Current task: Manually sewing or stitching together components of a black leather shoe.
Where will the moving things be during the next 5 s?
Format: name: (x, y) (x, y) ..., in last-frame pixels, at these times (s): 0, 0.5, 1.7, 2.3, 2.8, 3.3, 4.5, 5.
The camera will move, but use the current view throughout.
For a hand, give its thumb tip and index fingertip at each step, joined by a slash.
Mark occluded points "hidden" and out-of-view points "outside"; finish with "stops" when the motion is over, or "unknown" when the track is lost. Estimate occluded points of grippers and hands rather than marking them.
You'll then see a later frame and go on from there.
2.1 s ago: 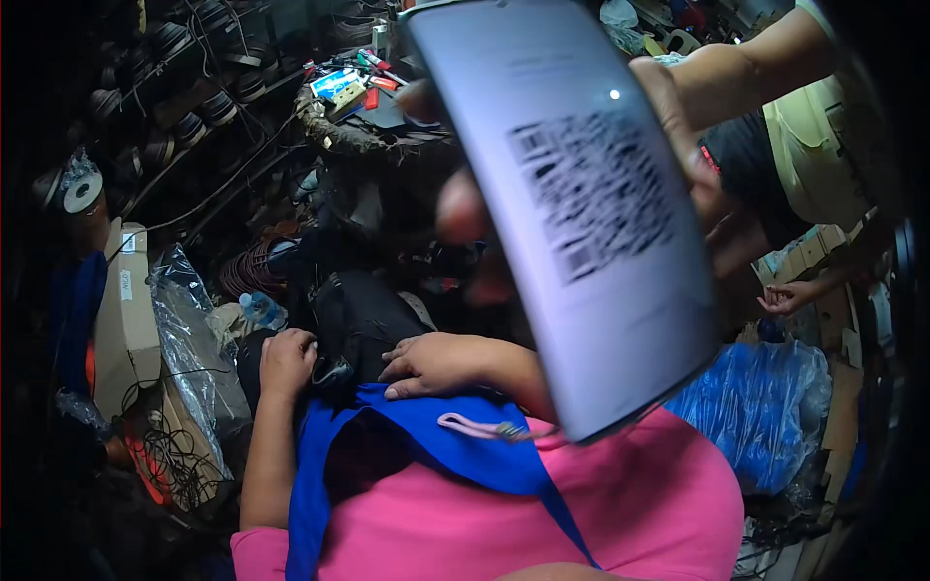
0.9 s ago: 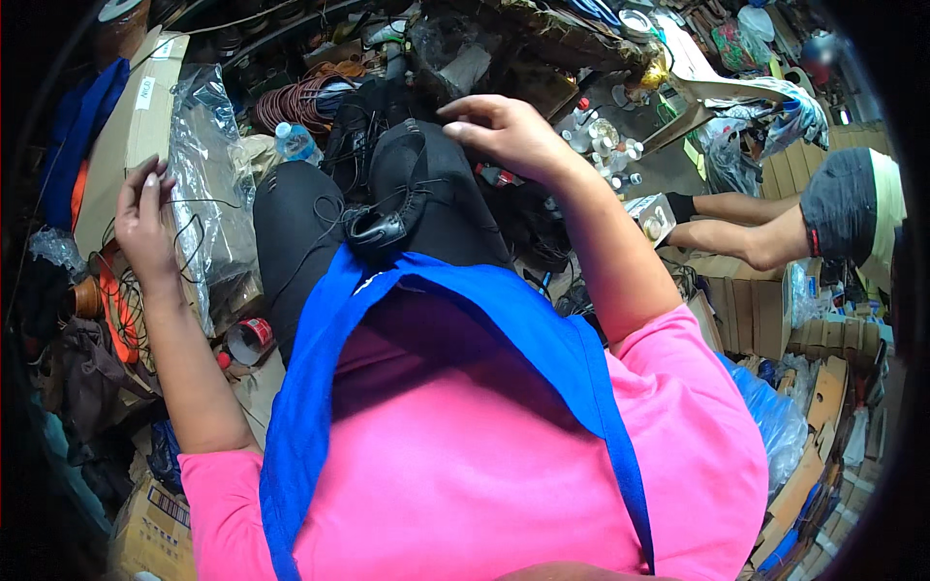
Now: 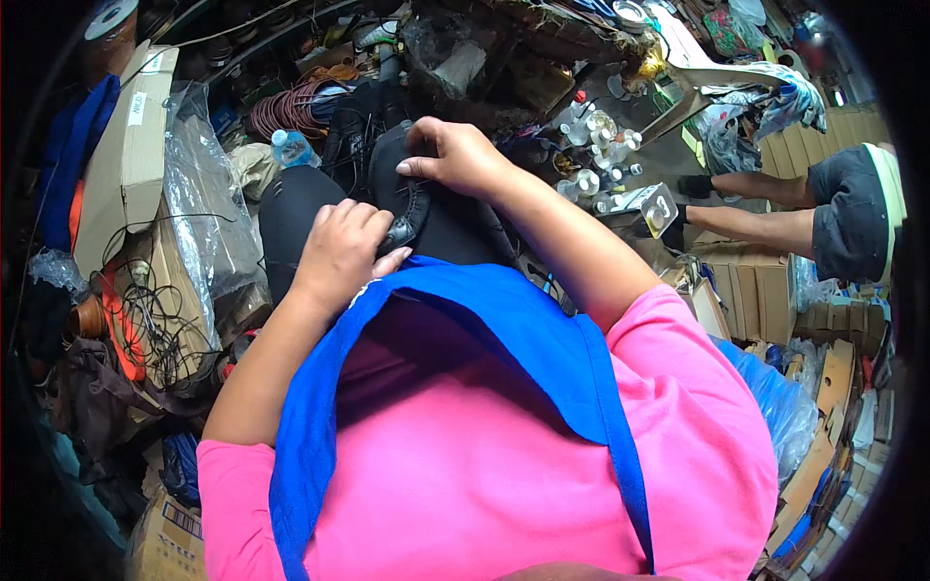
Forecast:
black leather shoe upper: (405, 215) (393, 221) (393, 232) (378, 249) (403, 225) stops
black sewing thread: (411, 189) (329, 239) (322, 245) (313, 261) (420, 195) (410, 195) (440, 201) (433, 199)
sewing needle: hidden hidden hidden (251, 140) (335, 181) (380, 205) (406, 193) (400, 200)
left hand: (396, 252)/(385, 221) (308, 208)/(308, 199) (286, 263)/(284, 256) (272, 144)/(287, 126) (388, 218)/(382, 206) (343, 219)/(365, 196) (385, 202)/(396, 192) (384, 219)/(391, 204)
right hand: (401, 166)/(420, 149) (444, 187)/(436, 177) (454, 205)/(433, 190) (322, 144)/(311, 138) (442, 195)/(433, 180) (453, 214)/(429, 190) (450, 188)/(431, 185) (449, 201)/(430, 188)

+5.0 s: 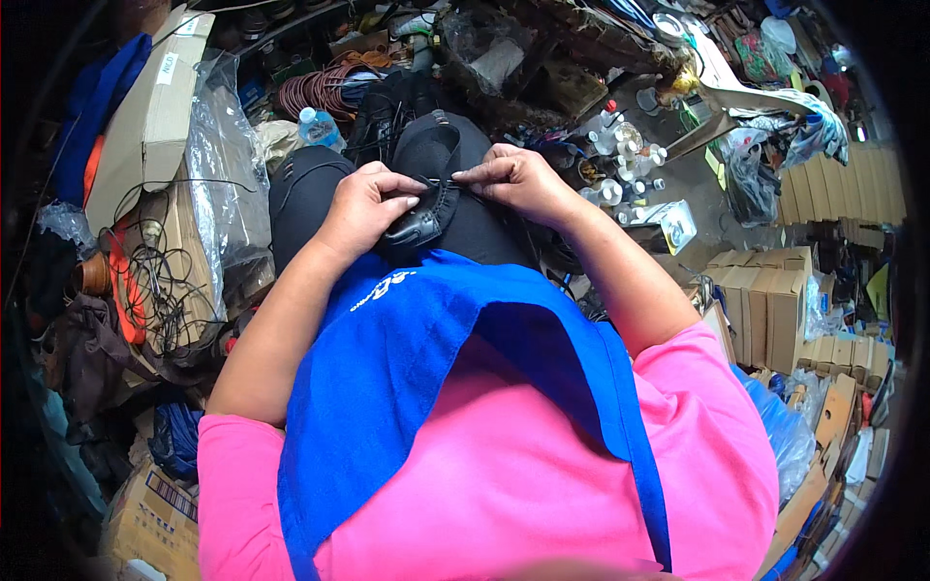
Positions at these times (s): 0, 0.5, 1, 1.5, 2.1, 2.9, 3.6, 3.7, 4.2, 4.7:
sewing needle: (427, 186) (431, 181) (425, 184) (430, 184) (432, 182) (444, 182) (458, 178) (459, 180) hidden hidden
left hand: (409, 204)/(418, 190) (410, 184)/(423, 177) (407, 199)/(412, 191) (410, 196)/(420, 183) (427, 179)/(420, 184) (415, 198)/(419, 185) (409, 192)/(407, 184) (399, 196)/(396, 188) (419, 192)/(418, 184) (415, 192)/(414, 183)
right hand: (477, 193)/(459, 177) (471, 187)/(452, 174) (472, 192)/(452, 177) (470, 190)/(453, 177) (469, 186)/(455, 173) (462, 189)/(449, 174) (461, 183)/(466, 179) (467, 185)/(474, 181) (488, 206)/(492, 191) (497, 146)/(495, 134)

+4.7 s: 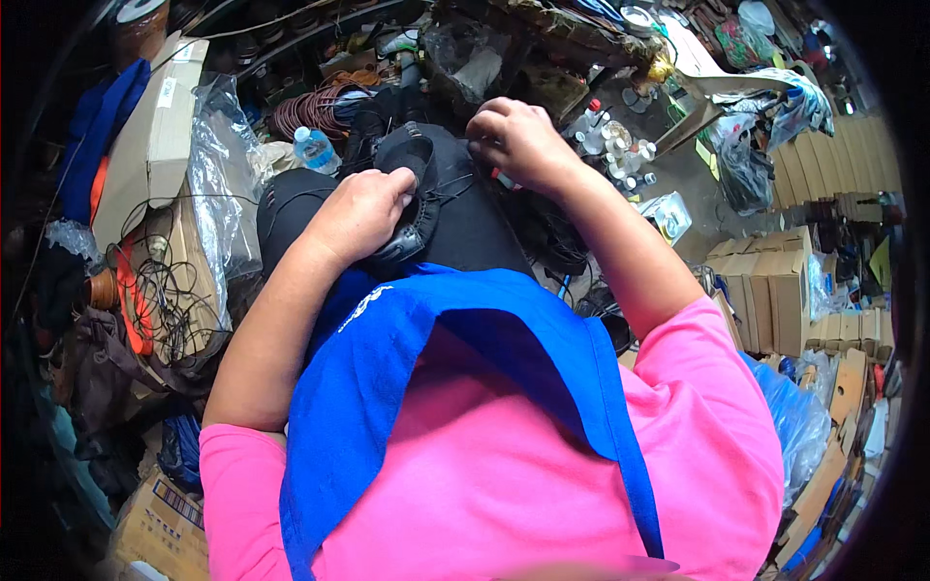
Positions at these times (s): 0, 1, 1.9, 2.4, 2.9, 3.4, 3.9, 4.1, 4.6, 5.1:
black sewing thread: (453, 186) (446, 172) (352, 208) (449, 179) (445, 182) (430, 167) (457, 175) (444, 180) (445, 175) (435, 184)
sewing needle: hidden (403, 184) (320, 207) hidden hidden hidden hidden hidden (443, 174) (436, 181)
left hand: (405, 197)/(403, 189) (387, 190)/(389, 182) (306, 211)/(312, 205) (308, 219)/(300, 212) unknown
right hand: (480, 148)/(477, 137) (561, 59)/(545, 58) (424, 162)/(441, 153) (519, 172)/(509, 162) (713, 197)/(714, 187) (450, 176)/(459, 172) (550, 152)/(552, 158) (537, 149)/(529, 140) (463, 170)/(454, 160) (450, 186)/(447, 175)

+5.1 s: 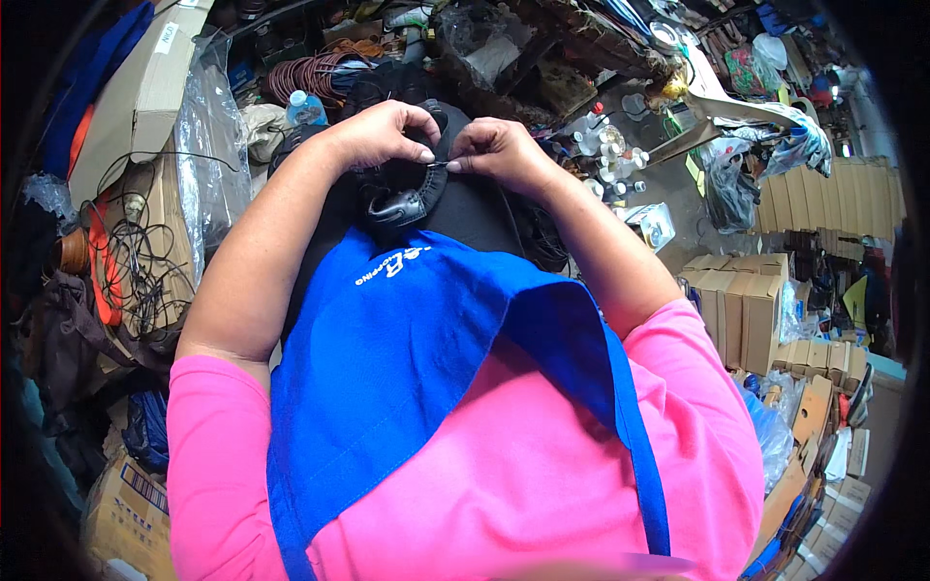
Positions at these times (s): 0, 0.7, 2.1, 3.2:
black sewing thread: (439, 166) hidden (449, 175) (470, 179)
left hand: (427, 162)/(430, 148) (422, 175)/(443, 158) (330, 99)/(321, 137) (269, 169)/(281, 137)
right hand: (453, 170)/(451, 159) (463, 179)/(460, 177) (546, 128)/(551, 164) (550, 189)/(515, 152)

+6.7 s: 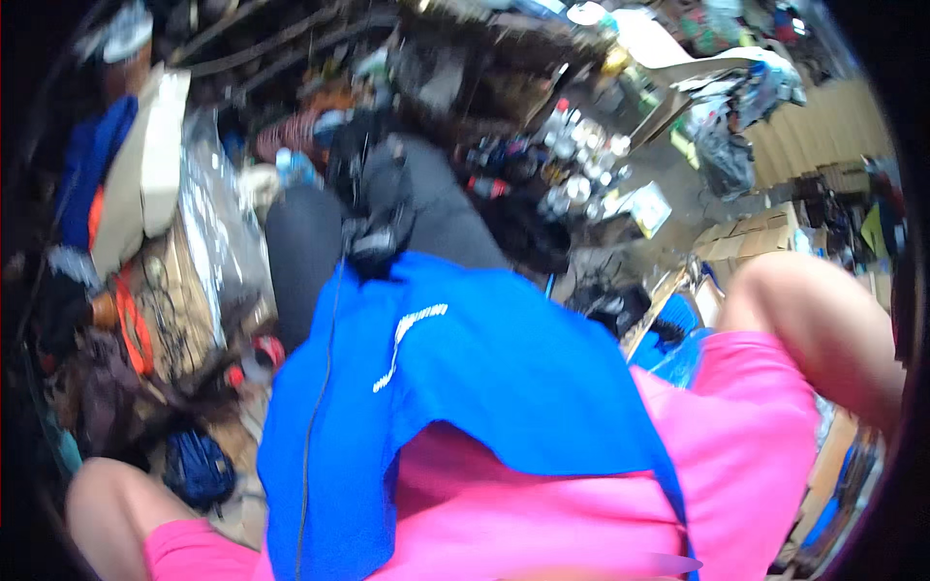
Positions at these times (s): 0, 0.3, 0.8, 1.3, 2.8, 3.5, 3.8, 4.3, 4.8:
black sewing thread: (323, 392) (323, 392) hidden hidden (355, 227) (362, 214) stops
left hand: (153, 580)/outside (333, 221)/(331, 183) (322, 208)/(316, 206) (409, 189)/(403, 159) (388, 196)/(409, 184) (387, 202)/(410, 185) (388, 201)/(413, 183) (396, 204)/(412, 181) (398, 199)/(406, 178)
right hand: (862, 435)/(854, 397) (405, 146)/(401, 118) (394, 175)/(413, 150) (426, 217)/(435, 214) (445, 205)/(425, 195) (447, 213)/(424, 200) (447, 202)/(427, 194) (441, 200)/(425, 195) (424, 206)/(418, 198)

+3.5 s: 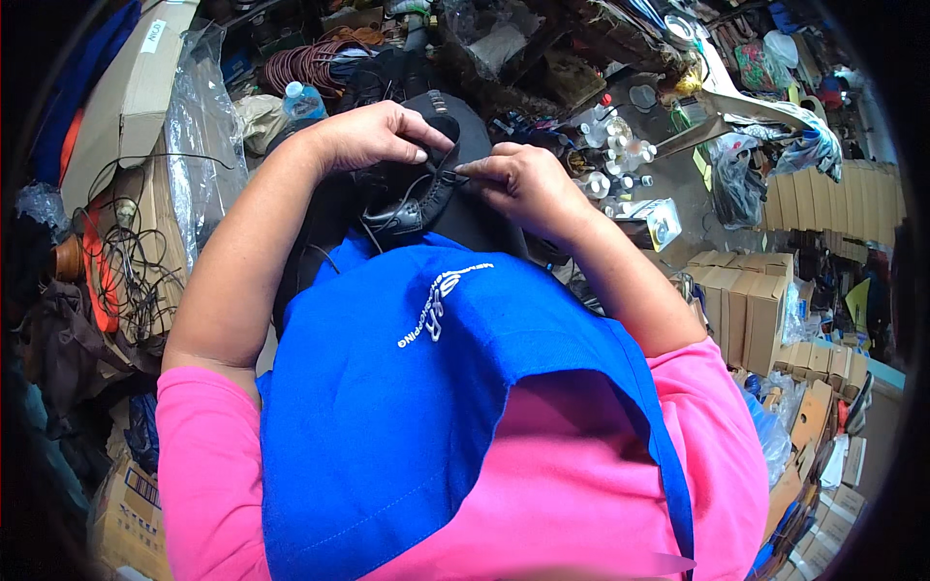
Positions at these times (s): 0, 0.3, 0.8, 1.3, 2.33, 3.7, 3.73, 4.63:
black sewing thread: (407, 189) (408, 188) (407, 188) (399, 191) (434, 178) (456, 188) (456, 189) (465, 179)
sewing needle: hidden hidden hidden hidden (418, 161) (448, 168) (448, 169) hidden
sewing needle: (453, 170) (453, 169) (453, 169) (448, 169) (437, 169) (422, 174) stops
left hand: (419, 167)/(447, 151) (421, 165)/(451, 149) (427, 170)/(449, 146) (431, 164)/(445, 142) (378, 170)/(391, 159) (406, 184)/(417, 167) (407, 183)/(417, 166) (402, 171)/(405, 163)
right hand: (485, 194)/(462, 173) (488, 181)/(466, 167) (479, 176)/(461, 166) (459, 179)/(453, 167) (479, 190)/(453, 175) (468, 181)/(453, 161) (467, 180)/(454, 162) (481, 196)/(486, 182)

